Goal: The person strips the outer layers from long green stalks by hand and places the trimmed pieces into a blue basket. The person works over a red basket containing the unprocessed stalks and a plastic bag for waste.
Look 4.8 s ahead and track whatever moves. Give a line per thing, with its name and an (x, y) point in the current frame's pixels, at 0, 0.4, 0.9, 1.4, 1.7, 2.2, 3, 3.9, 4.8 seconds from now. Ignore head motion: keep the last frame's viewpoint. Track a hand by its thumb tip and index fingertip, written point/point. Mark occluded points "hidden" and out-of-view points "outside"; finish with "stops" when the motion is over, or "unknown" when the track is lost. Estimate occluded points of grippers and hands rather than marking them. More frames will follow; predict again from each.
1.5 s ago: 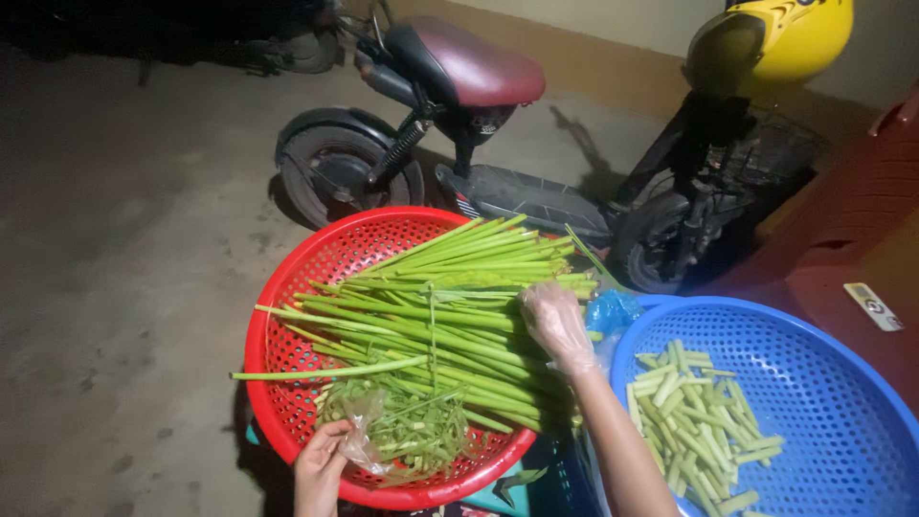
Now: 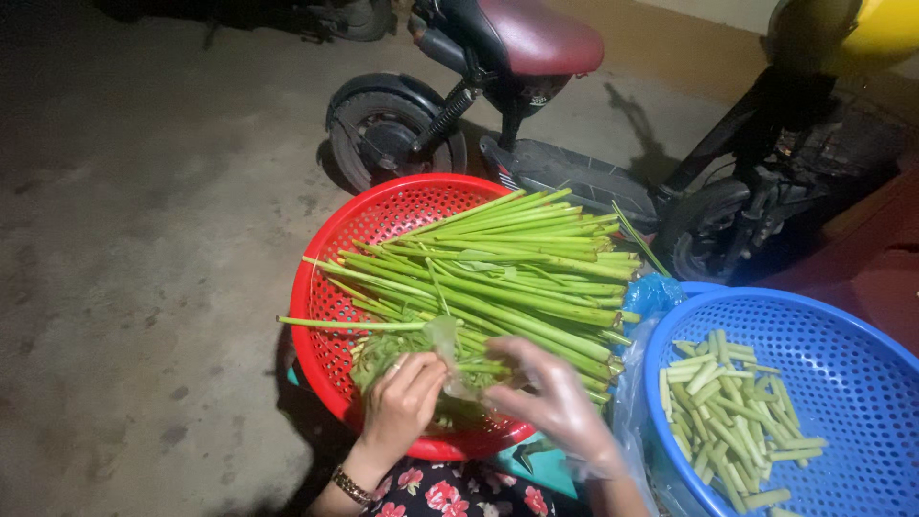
crumpled clear plastic bag: (448, 353) (433, 360) (429, 358) (453, 381) (455, 395) (402, 361) (377, 315) (435, 380) (429, 378)
green stalk with a broad leaf: (467, 365) (463, 375) (451, 379) (447, 387) (446, 403) (445, 382) (409, 353) (398, 391) (430, 371)
broad green leaf: hidden hidden hidden hidden hidden (454, 386) (421, 384) hidden hidden
left hand: (439, 378)/(440, 369) (423, 379)/(425, 369) (418, 376)/(422, 361) (439, 387)/(443, 379) (437, 393)/(443, 370) (385, 364)/(393, 351) (359, 322)/(368, 309) (425, 358)/(429, 350) (411, 377)/(422, 353)
right hand: (494, 389)/(488, 354) (503, 391)/(498, 397) (486, 396)/(484, 400) (478, 374)/(473, 377) (488, 376)/(479, 371) (497, 367)/(490, 370) (490, 417)/(492, 420) (457, 357)/(457, 347) (466, 376)/(462, 381)

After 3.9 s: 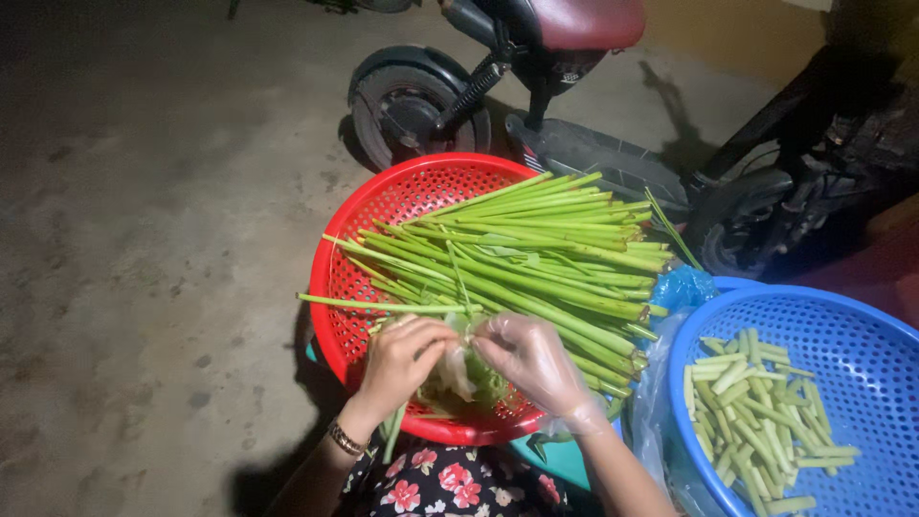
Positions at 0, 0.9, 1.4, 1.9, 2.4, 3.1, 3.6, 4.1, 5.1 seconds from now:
crumpled clear plastic bag: (454, 366) (447, 363) (291, 308) (443, 355) (441, 360) (375, 319) (393, 325) (381, 323) (429, 369)
green stalk with a broad leaf: (416, 376) (448, 357) (294, 300) (427, 374) (456, 360) (407, 324) (432, 338) (477, 361) (424, 363)
broad green leaf: hidden hidden (382, 329) hidden hidden (441, 348) (438, 364) (477, 380) hidden
left hand: (444, 344)/(449, 336) (429, 361)/(441, 338) (270, 313)/(287, 297) (423, 352)/(427, 344) (431, 359)/(433, 337) (362, 323)/(364, 305) (397, 334)/(403, 323) (372, 332)/(378, 321) (415, 370)/(416, 347)
right hand: (478, 345)/(478, 335) (485, 364)/(481, 369) (593, 398)/(581, 392) (492, 363)/(495, 359) (488, 369)/(486, 368) (456, 356)/(459, 341) (465, 352)/(462, 349) (488, 368)/(482, 367) (451, 377)/(450, 369)

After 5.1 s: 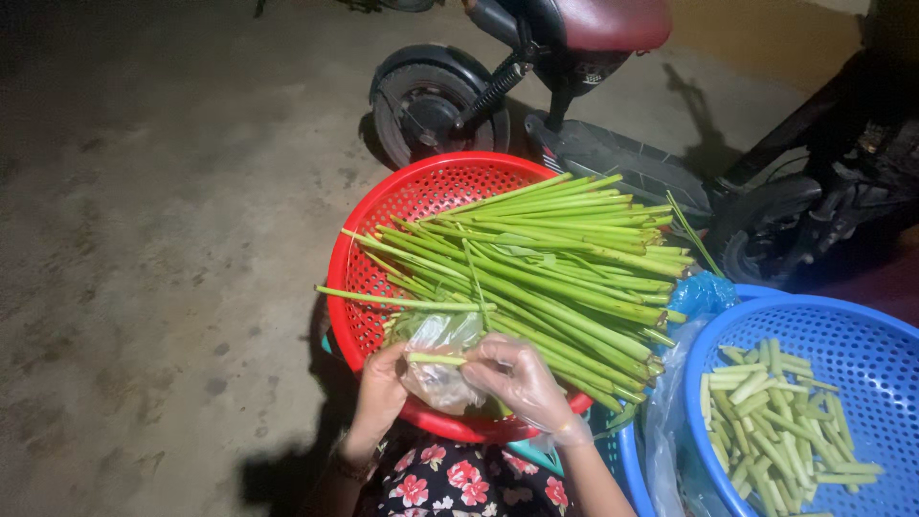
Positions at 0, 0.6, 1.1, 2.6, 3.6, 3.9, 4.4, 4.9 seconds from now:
crumpled clear plastic bag: (442, 365) (459, 373) (486, 391) (348, 360) (430, 390) (467, 406) (457, 384) (442, 367)
green stalk with a broad leaf: (438, 359) (472, 358) (500, 376) (353, 328) (451, 375) (493, 396) (664, 466) outside
broad green leaf: hidden hidden hidden (462, 400) (491, 403) stops
left hand: (429, 365)/(430, 343) (446, 385)/(441, 372) (459, 393)/(466, 374) (334, 356)/(348, 337) (426, 398)/(434, 378) (458, 409)/(469, 393) (443, 389)/(458, 378) (433, 375)/(445, 355)
right hand: (465, 374)/(464, 366) (489, 358)/(482, 349) (624, 372)/(607, 358) (495, 387)/(492, 359) (528, 386)/(534, 386) (508, 410)/(504, 389) (775, 431)/(807, 418) (666, 269)/(671, 258)

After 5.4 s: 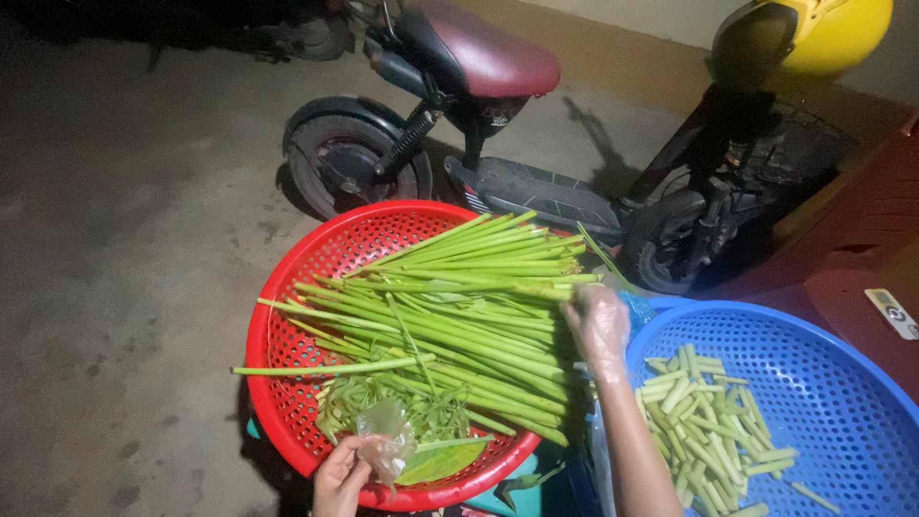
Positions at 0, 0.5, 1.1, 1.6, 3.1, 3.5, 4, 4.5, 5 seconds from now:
crumpled clear plastic bag: (385, 438) (383, 449) (425, 422) (444, 416) (448, 419) (455, 425) (453, 447) (431, 426) (280, 358)
green stalk with a small leaf: hidden (487, 291) (457, 376) (466, 415) (451, 448) (455, 444) (444, 437) (400, 416) (290, 376)
left hand: (381, 440)/(388, 415) (383, 448)/(389, 421) (407, 428)/(413, 406) (425, 431)/(435, 414) (427, 459)/(441, 435) (431, 452)/(444, 434) (437, 449)/(445, 435) (402, 435)/(408, 425) (261, 382)/(271, 356)
right hand: (564, 307)/(573, 293) (524, 304)/(526, 293) (508, 385)/(505, 377) (528, 397)/(522, 384) (484, 468)/(475, 457) (478, 456)/(472, 451) (464, 441)/(461, 442) (440, 446)/(438, 452) (508, 429)/(503, 436)

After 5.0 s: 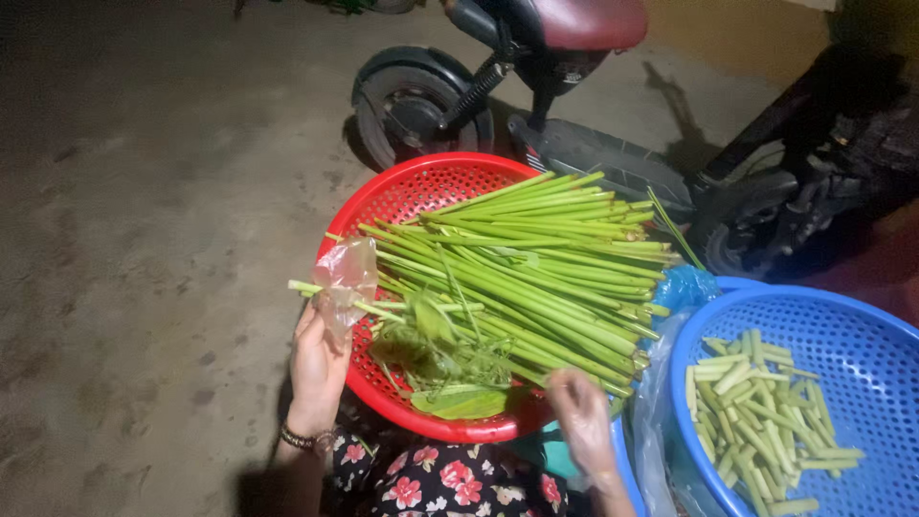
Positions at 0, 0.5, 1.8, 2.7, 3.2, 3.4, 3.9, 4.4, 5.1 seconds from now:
crumpled clear plastic bag: (345, 284) (400, 328) (478, 384) (346, 305) (374, 311) (382, 316) (386, 320) (421, 352) (438, 362)
green stalk with a small leaf: (352, 302) (401, 322) (472, 367) (370, 327) (378, 327) (395, 335) (408, 333) (421, 373) (446, 399)
left hand: (327, 303)/(336, 281) (390, 320)/(392, 313) (464, 376)/(469, 357) (329, 328)/(337, 301) (352, 330)/(361, 306) (363, 331)/(373, 307) (370, 330)/(376, 304) (408, 332)/(432, 322) (427, 353)/(450, 340)
right hand: (551, 379)/(546, 386) (548, 361)/(544, 362) (487, 374)/(485, 373) (541, 381)/(537, 381) (493, 365)/(492, 344) (438, 372)/(435, 349) (472, 351)/(465, 353) (455, 399)/(451, 400) (510, 349)/(507, 348)

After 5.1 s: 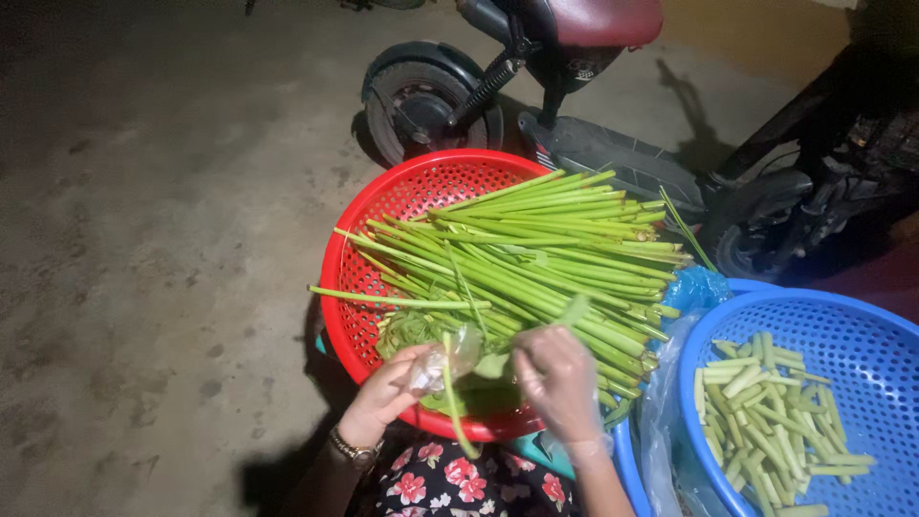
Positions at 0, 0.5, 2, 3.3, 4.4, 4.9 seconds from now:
crumpled clear plastic bag: (445, 359) (400, 335) (476, 355) (418, 364) (441, 386) (438, 379)
green stalk with a small leaf: (452, 396) (415, 349) hidden hidden hidden hidden
bunch of long green stalks: hidden hidden (543, 287) (528, 247) (499, 303) (503, 306)
left hand: (435, 350)/(457, 337) (387, 332)/(401, 323) (454, 357)/(469, 341) (404, 355)/(416, 334) (435, 369)/(449, 348) (434, 362)/(449, 342)
right hand: (518, 348)/(515, 346) (456, 365)/(455, 342) (760, 414)/(773, 403) (545, 243)/(562, 229) (603, 276)/(596, 266) (659, 236)/(666, 235)

